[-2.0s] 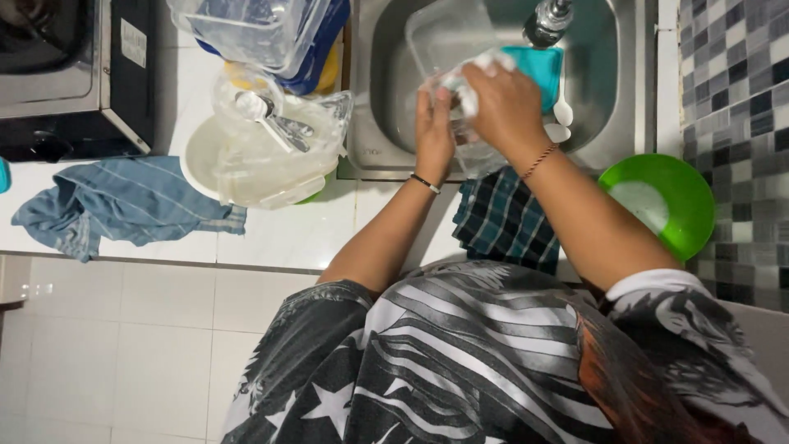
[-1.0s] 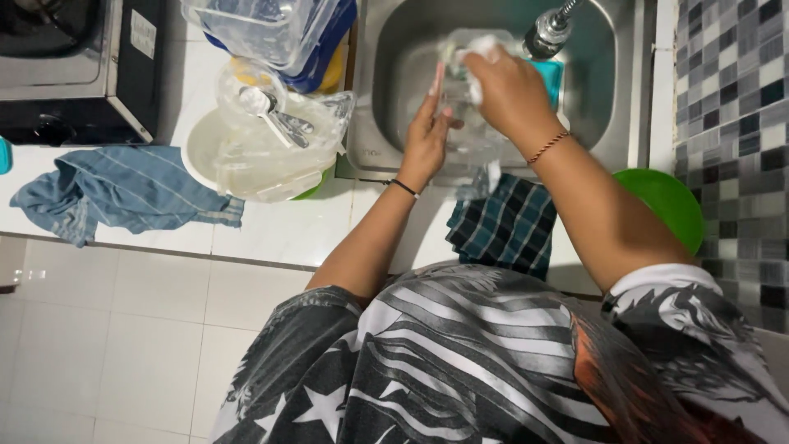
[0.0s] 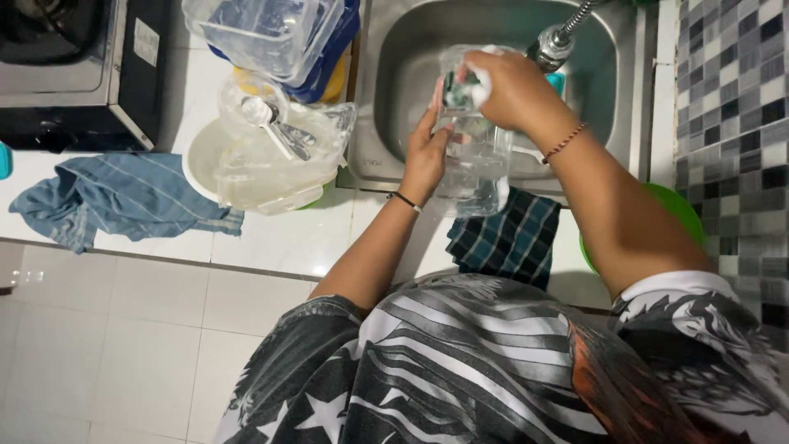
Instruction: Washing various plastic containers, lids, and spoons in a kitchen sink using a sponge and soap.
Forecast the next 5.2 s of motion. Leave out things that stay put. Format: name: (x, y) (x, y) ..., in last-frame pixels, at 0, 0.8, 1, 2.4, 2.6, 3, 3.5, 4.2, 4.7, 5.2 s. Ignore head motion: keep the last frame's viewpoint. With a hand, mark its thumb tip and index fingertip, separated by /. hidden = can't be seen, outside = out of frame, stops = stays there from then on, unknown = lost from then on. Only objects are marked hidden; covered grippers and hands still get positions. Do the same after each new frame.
clear divided plastic container: (475, 131) (476, 135) (460, 124) (450, 121) (447, 119) (463, 103) (453, 107) (443, 91) (457, 91) (457, 120)
yellow and green sponge: (461, 89) (457, 90) (450, 98) (476, 110) (492, 88) (462, 83) (435, 92) (467, 89) (495, 61) (445, 83)
left hand: (449, 131)/(440, 79) (445, 132)/(440, 84) (431, 125)/(426, 71) (388, 79)/(414, 55) (401, 87)/(403, 93) (430, 86)/(440, 93) (413, 88)/(431, 92) (384, 75)/(394, 77) (388, 77)/(403, 78) (400, 88)/(414, 88)
right hand: (477, 91)/(468, 80) (469, 88)/(462, 80) (462, 97)/(445, 76) (475, 125)/(472, 121) (475, 124)/(481, 85) (464, 99)/(474, 69) (480, 65)/(488, 27) (463, 106)/(458, 84) (488, 81)/(496, 56) (452, 81)/(454, 53)

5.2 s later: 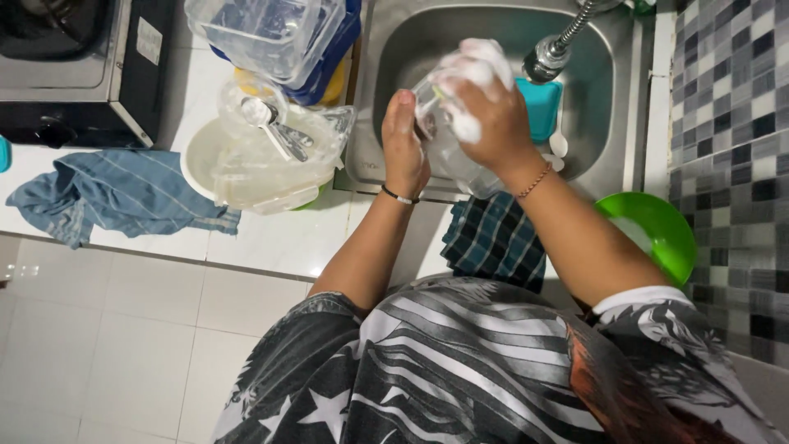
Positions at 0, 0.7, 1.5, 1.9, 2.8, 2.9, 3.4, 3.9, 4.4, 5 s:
clear divided plastic container: (461, 130) (448, 92) (432, 103) (439, 78) (446, 98) (452, 99) (451, 96) (461, 105) (476, 137) (473, 124)
yellow and green sponge: (451, 94) (451, 130) (493, 104) (489, 106) (467, 103) (448, 133) (494, 98) (569, 100) (537, 103) (543, 78)
left hand: (405, 96)/(419, 97) (380, 82)/(393, 78) (349, 99)/(363, 80) (357, 80)/(366, 68) (372, 91)/(385, 97) (368, 94)/(380, 92) (364, 86)/(377, 93) (364, 87)/(380, 80) (494, 109)/(501, 102) (468, 103)/(470, 106)
right hand: (457, 91)/(461, 64) (456, 150)/(442, 136) (497, 115)/(494, 101) (483, 148)/(476, 126) (473, 138)/(466, 118) (464, 155)/(455, 132) (492, 128)/(485, 111) (541, 119)/(544, 95) (512, 123)/(523, 83) (541, 87)/(557, 73)

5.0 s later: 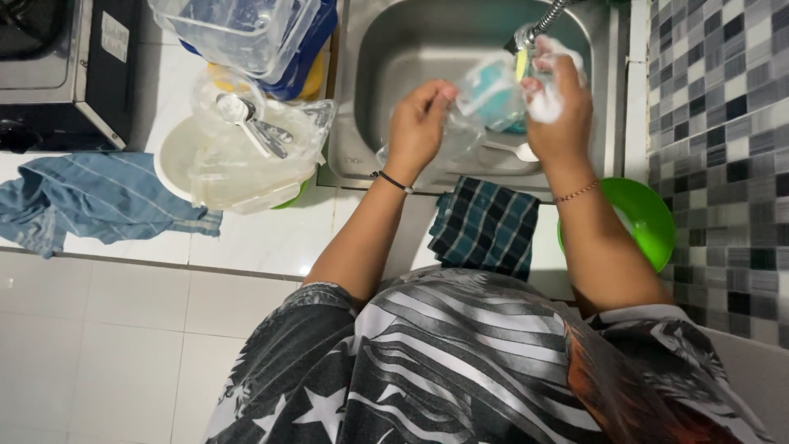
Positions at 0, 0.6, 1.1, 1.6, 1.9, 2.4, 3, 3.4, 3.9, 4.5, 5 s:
clear divided plastic container: (456, 113) (458, 95) (449, 102) (470, 124) (464, 119) (467, 91) (302, 112) (251, 137) (244, 139) (233, 142) (233, 142)
yellow and green sponge: (525, 64) (478, 97) (525, 68) (450, 102) (467, 85) (513, 155) (363, 122) (285, 149) (287, 155) (533, 181) (534, 198)
left hand: (451, 92)/(452, 95) (420, 83)/(433, 90) (415, 86)/(426, 97) (430, 96)/(446, 96) (417, 93)/(431, 97) (394, 96)/(414, 86) (431, 167)/(442, 167) (417, 184)/(426, 186) (414, 184)/(423, 186) (453, 125)/(460, 126) (486, 84)/(489, 79)
right hand: (523, 74)/(538, 59) (479, 110)/(481, 96) (520, 80)/(530, 64) (472, 107)/(480, 76) (474, 99)/(479, 77) (506, 141)/(504, 138) (347, 126)/(344, 111) (269, 156)/(274, 131) (268, 169)/(272, 137) (560, 161)/(539, 149) (550, 182)/(525, 168)

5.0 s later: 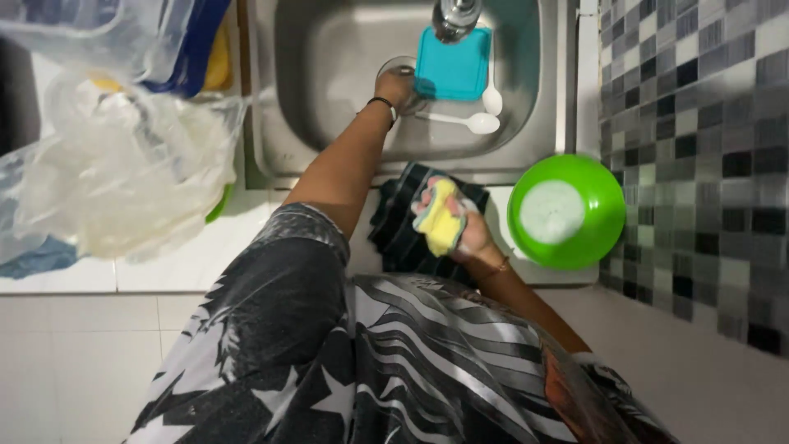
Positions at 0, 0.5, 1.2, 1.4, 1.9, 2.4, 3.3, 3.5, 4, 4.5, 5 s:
yellow and green sponge: (440, 217) (429, 216) (424, 211) (424, 145) (338, 177) (355, 173) (336, 185) (386, 131) (339, 166) (355, 155) (341, 176)
teal square lid: (452, 63) (443, 55) (370, 104) (383, 122) (382, 147) (401, 152) (386, 141) (388, 148) (389, 145) (394, 151) (388, 144)
left hand: (413, 78)/(417, 71) (413, 60)/(417, 66) (342, 144)/(335, 106) (349, 169)/(353, 132) (342, 175)/(358, 163) (362, 183)/(365, 143) (328, 142)/(365, 146) (335, 146)/(369, 133) (331, 143)/(370, 140) (338, 148)/(377, 145) (329, 145)/(372, 146)
right hand: (453, 201)/(431, 184) (439, 197)/(418, 182) (426, 196)/(414, 180) (423, 127)/(429, 121) (338, 193)/(330, 166) (357, 177)/(356, 161) (349, 210)/(334, 188) (386, 172)/(384, 131) (344, 196)/(325, 165) (378, 166)/(372, 144) (359, 195)/(345, 172)

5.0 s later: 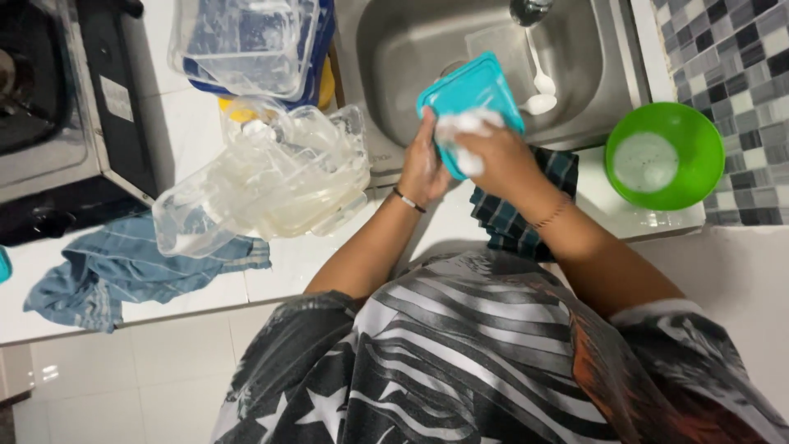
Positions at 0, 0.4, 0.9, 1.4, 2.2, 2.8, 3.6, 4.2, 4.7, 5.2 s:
yellow and green sponge: (449, 131) (468, 103) (506, 137) (552, 86) (482, 89) (492, 95) (487, 109) (447, 159) (490, 143) (530, 92)
teal square lid: (470, 112) (482, 122) (467, 108) (475, 114) (468, 110) (484, 125) (460, 103) (463, 97) (464, 103) (478, 74)
left hand: (428, 109)/(465, 105) (443, 114)/(473, 103) (418, 100)/(458, 96) (435, 112)/(448, 93) (418, 102)/(445, 76) (438, 108)/(462, 85) (409, 100)/(428, 73) (401, 105)/(423, 75) (399, 109)/(436, 90) (407, 116)/(429, 97)
right hand: (466, 147)/(453, 124) (476, 130)/(462, 103) (506, 153)/(502, 129) (527, 117)/(535, 103) (486, 110)/(473, 77) (503, 96)/(502, 81) (496, 142)/(476, 114) (465, 176)/(444, 155) (493, 160)/(486, 139) (519, 99)/(531, 100)

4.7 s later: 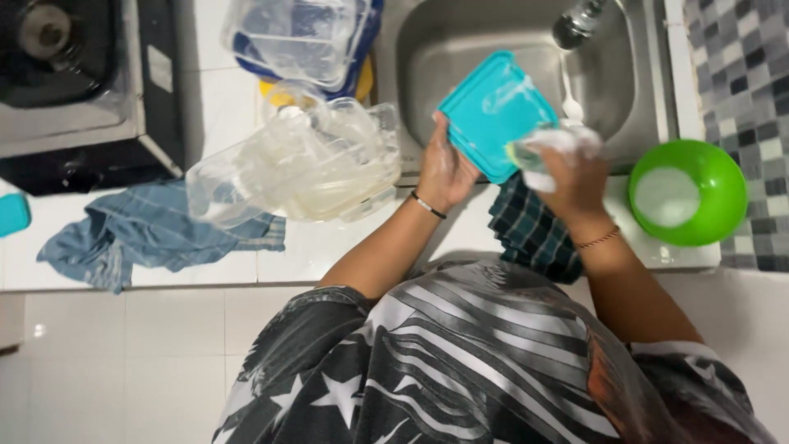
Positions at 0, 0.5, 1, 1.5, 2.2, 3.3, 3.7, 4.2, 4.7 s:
yellow and green sponge: (525, 154) (576, 108) (513, 25) (429, 3) (420, 5) (578, 140) stops
teal square lid: (497, 115) (515, 88) (472, 16) (402, 1) (388, 19) outside stops
clear flat plastic lid: (538, 72) (538, 72) (538, 72) (538, 72) (538, 72) (538, 72) (538, 72) (538, 72) (571, 62)
left hand: (439, 110)/(477, 96) (447, 117)/(470, 102) (455, 128)/(473, 115) (468, 131)/(486, 122) (474, 134)/(497, 129) (519, 66)/(514, 55) (527, 72)/(523, 68) (526, 84)/(520, 85) (566, 63)/(556, 60)
right hand: (526, 172)/(523, 150) (564, 115)/(576, 117) (540, 35)/(534, 18) outside (431, 25)/outside (605, 125)/(573, 125) (611, 122)/(573, 123) stops

